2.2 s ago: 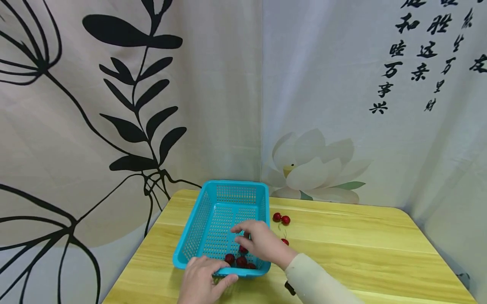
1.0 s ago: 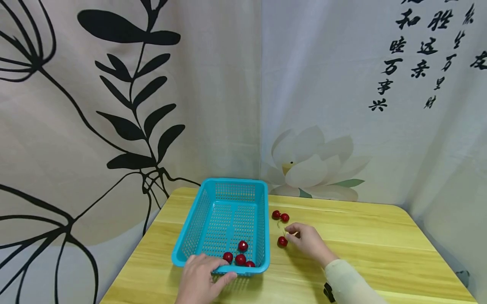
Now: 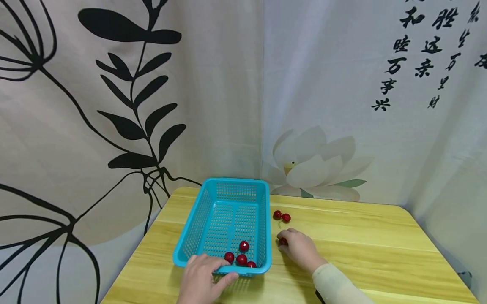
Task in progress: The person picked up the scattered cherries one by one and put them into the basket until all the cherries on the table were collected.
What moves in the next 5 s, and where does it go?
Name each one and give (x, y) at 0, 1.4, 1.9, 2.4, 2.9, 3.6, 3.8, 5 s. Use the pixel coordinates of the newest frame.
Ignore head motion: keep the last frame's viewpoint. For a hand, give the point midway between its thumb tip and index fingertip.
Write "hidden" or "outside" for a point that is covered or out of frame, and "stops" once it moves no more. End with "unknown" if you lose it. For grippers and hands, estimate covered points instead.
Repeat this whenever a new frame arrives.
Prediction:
red cherry: (283, 241) (271, 219) (243, 228) (243, 240) (243, 243) stops
right hand: (276, 243) (263, 219) (235, 229) (233, 242) (235, 245) stops

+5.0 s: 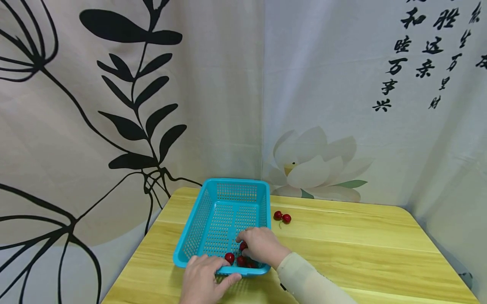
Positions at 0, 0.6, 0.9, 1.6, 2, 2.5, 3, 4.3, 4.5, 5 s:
red cherry: (244, 247) (245, 247) (245, 246) (254, 253) stops
red cherry: (287, 219) (287, 219) (287, 219) (287, 219) (286, 218) (285, 218) hidden (300, 224) (304, 224) (300, 216)
right hand: (236, 248) (236, 247) (236, 247) (238, 232) (272, 205) (280, 218) (280, 223) (290, 222) (294, 222) (291, 214)

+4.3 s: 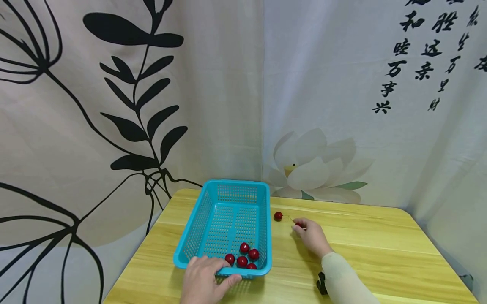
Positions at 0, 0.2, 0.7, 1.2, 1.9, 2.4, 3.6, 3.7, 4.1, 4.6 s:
red cherry: (300, 225) (304, 225) (300, 218) (270, 211) (237, 241) (234, 245) (234, 253) (234, 253) (233, 239) (233, 240)
right hand: (290, 223) (294, 224) (291, 216) (262, 210) (228, 242) (225, 245) (227, 255) stops

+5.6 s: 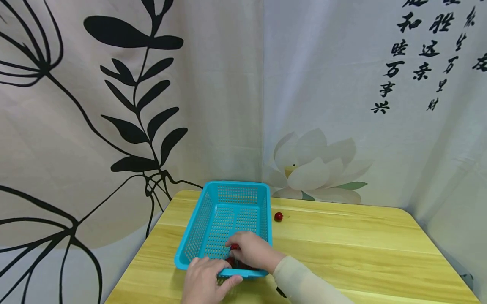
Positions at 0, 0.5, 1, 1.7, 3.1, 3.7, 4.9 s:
red cherry: (278, 216) (278, 216) (278, 216) hidden (282, 247) (276, 234) (235, 250)
right hand: (224, 249) (258, 196) (274, 208) (270, 218) (276, 248) (268, 236) (229, 253)

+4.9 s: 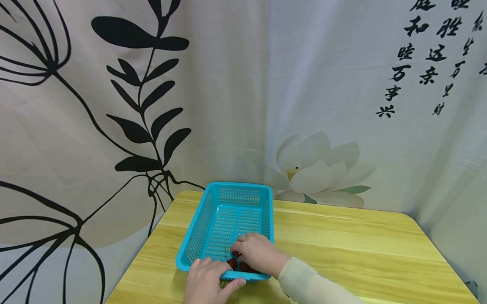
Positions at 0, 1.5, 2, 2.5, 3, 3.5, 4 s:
right hand: (231, 255) (233, 255) (231, 254) (230, 252) (231, 247) (258, 238) (306, 260)

